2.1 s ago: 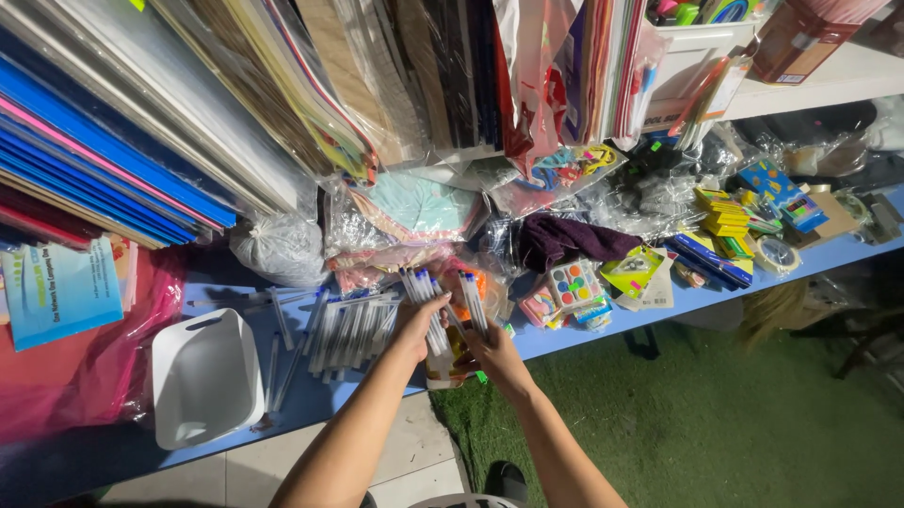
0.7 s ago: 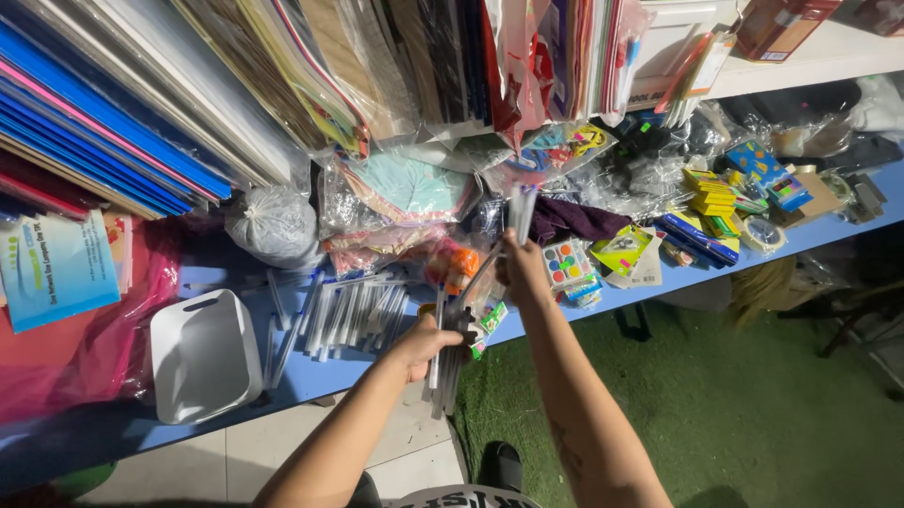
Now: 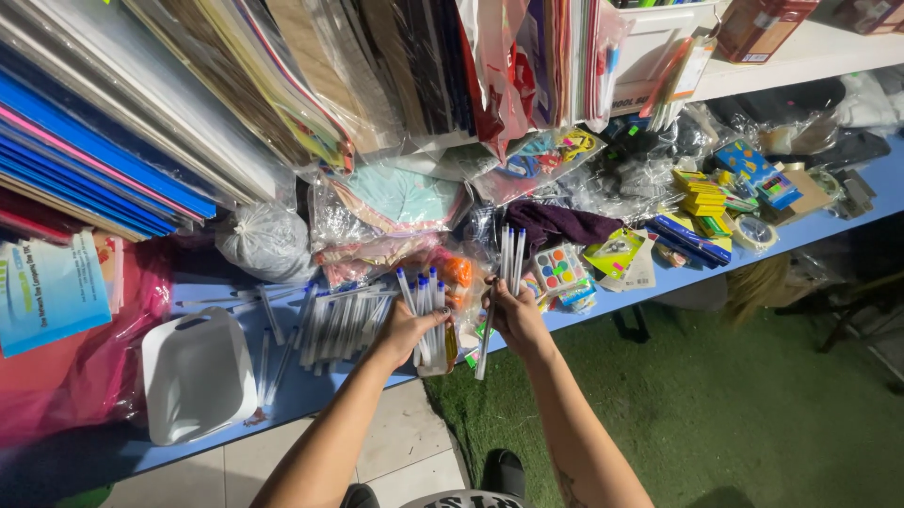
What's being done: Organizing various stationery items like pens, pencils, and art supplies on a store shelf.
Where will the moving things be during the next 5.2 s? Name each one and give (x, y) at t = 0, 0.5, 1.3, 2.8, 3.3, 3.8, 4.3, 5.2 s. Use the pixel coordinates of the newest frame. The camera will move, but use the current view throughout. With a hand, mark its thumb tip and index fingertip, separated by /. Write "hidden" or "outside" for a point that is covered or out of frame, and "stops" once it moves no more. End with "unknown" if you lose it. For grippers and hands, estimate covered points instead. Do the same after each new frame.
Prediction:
bunch of blue-capped pens: (428, 319) (430, 311) (410, 315) hidden hidden hidden hidden hidden
small bunch of blue-capped pens: (508, 275) (518, 295) (522, 306) (494, 305) (468, 311) (428, 313) (422, 311) hidden
left hand: (446, 314)/(450, 303) (453, 314)/(450, 305) (425, 314)/(419, 304) (459, 329)/(457, 323) (453, 310)/(450, 304) (433, 299)/(423, 290) (430, 308)/(416, 296) (464, 297)/(465, 280)
right hand: (502, 280)/(487, 281) (511, 304)/(498, 305) (513, 317)/(502, 319) (486, 320)/(472, 320) (463, 332)/(451, 340) (425, 332)/(429, 324) (412, 340)/(416, 322) (457, 295)/(458, 286)

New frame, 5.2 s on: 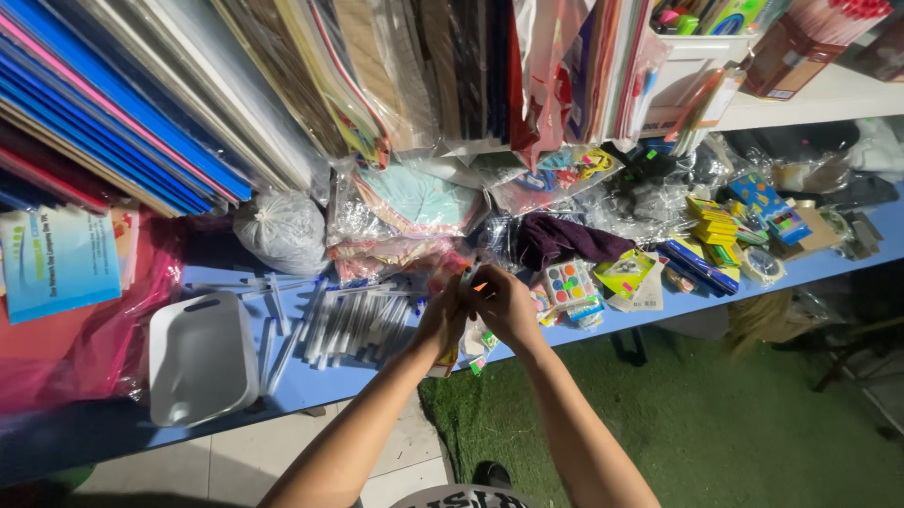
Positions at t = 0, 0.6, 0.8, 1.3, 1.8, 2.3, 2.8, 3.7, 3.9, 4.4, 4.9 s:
handful of blue-capped pens: hidden hidden hidden hidden hidden hidden hidden (274, 343) (273, 340) (269, 315) (271, 341)
left hand: (472, 296)/(473, 281) (499, 305)/(500, 276) (504, 313)/(511, 287) (465, 331)/(471, 294) (440, 316)/(446, 315) (431, 312)/(438, 306) (430, 312)/(438, 304) (286, 344)/(280, 336) (279, 350)/(278, 348) (279, 314)/(273, 311) (272, 337)/(268, 338)
right hand: (467, 293)/(468, 284) (495, 294)/(498, 287) (501, 296)/(502, 263) (511, 292)/(521, 278) (464, 305)/(468, 293) (449, 317)/(453, 303) (446, 322)/(444, 308) (456, 336)/(465, 299) (463, 340)/(473, 305) (466, 365)/(469, 330) (469, 355)/(470, 325)

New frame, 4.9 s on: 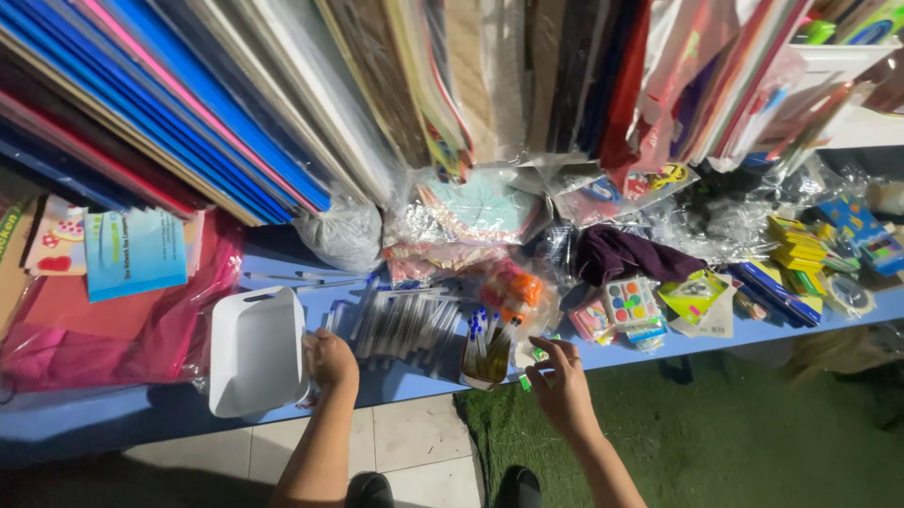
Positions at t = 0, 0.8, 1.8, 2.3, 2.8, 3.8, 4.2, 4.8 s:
handful of blue-capped pens: (325, 339) (414, 317) (481, 339) (476, 342) (475, 336) hidden hidden hidden
large bunch of blue-capped pens: hidden hidden hidden hidden hidden (398, 331) (398, 331) (379, 322)
left hand: (326, 334)/(322, 335) (422, 326)/(420, 303) (492, 354)/(493, 343) (475, 368)/(472, 355) (476, 358)/(462, 331) (477, 326)/(448, 286) (439, 312)/(424, 287) (403, 333)/(353, 313)
right hand: (529, 370)/(533, 339) (487, 350)/(476, 327) (496, 352)/(501, 334) (488, 350)/(493, 334) (490, 355)/(501, 336) (485, 354)/(491, 319) stops

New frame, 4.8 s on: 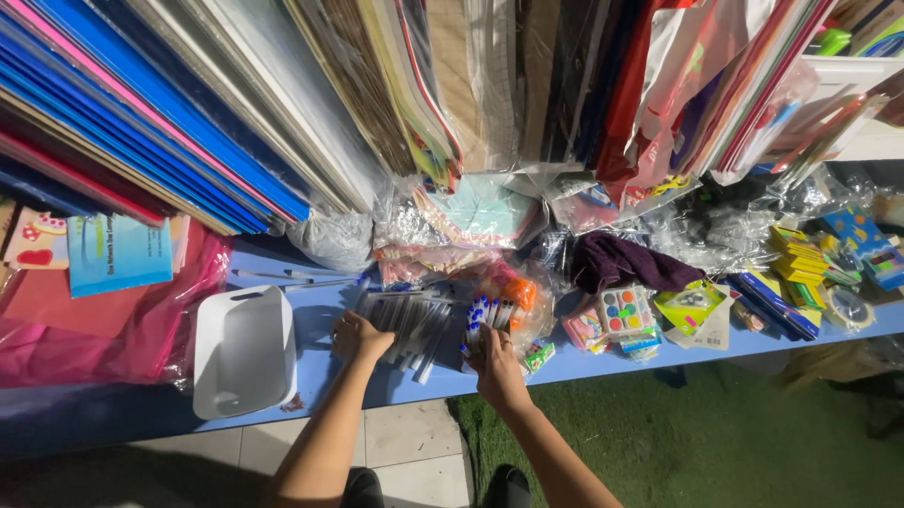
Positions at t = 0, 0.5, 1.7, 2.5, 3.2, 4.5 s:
large bunch of blue-capped pens: (370, 319) (378, 325) (433, 333) (432, 352) (428, 358) (443, 369)
left hand: (393, 331)/(344, 309) (387, 326)/(364, 318) (448, 343)/(453, 326) (452, 347)/(443, 340) (446, 365)/(443, 346) (461, 369)/(465, 349)
right hand: (475, 360)/(484, 323) (476, 362)/(484, 325) (494, 327)/(492, 313) (538, 283)/(539, 282) (477, 332)/(473, 319) (490, 331)/(493, 299)

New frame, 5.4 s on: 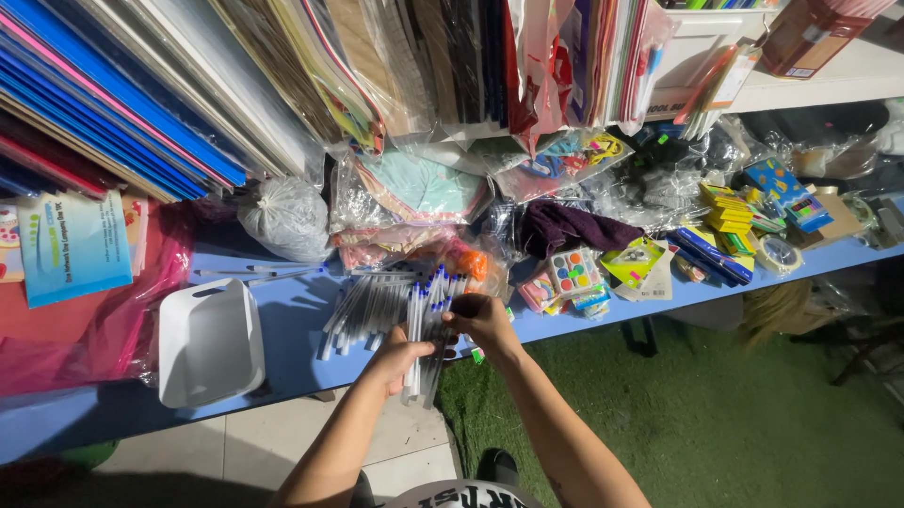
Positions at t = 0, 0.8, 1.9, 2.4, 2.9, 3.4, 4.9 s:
large bunch of blue-capped pens: (424, 339) (403, 337) (398, 341) (430, 315) (477, 335) (489, 295) (443, 309)
left hand: (432, 348)/(442, 325) (414, 343)/(420, 330) (416, 344)/(419, 330) (439, 342)/(433, 323) (459, 350)/(463, 338) (467, 337)/(446, 294) (424, 282)/(437, 272)
right hand: (445, 314)/(446, 305) (479, 275)/(492, 254) (437, 302)/(440, 288) (452, 310)/(420, 314) (468, 337)/(478, 306) (502, 262)/(511, 267) (414, 342)/(464, 274)

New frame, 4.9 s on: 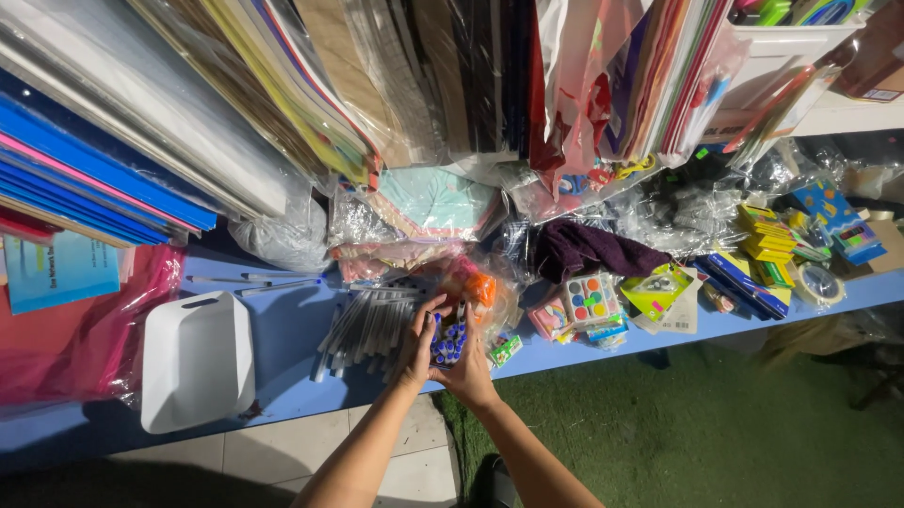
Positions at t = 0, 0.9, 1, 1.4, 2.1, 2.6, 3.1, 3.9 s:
left hand: (430, 313)/(444, 298) (446, 314)/(441, 309) (444, 317)/(439, 314) (456, 325)/(450, 315) (453, 345)/(454, 340) (334, 346)/(306, 327) (290, 303)/(271, 279) (259, 275)/(258, 263)
right hand: (417, 376)/(473, 304) (435, 355)/(460, 303) (444, 349)/(458, 309) (453, 347)/(465, 308) (450, 363)/(474, 319) (457, 375)/(495, 337) (485, 408)/(509, 377) (488, 410)/(503, 379)

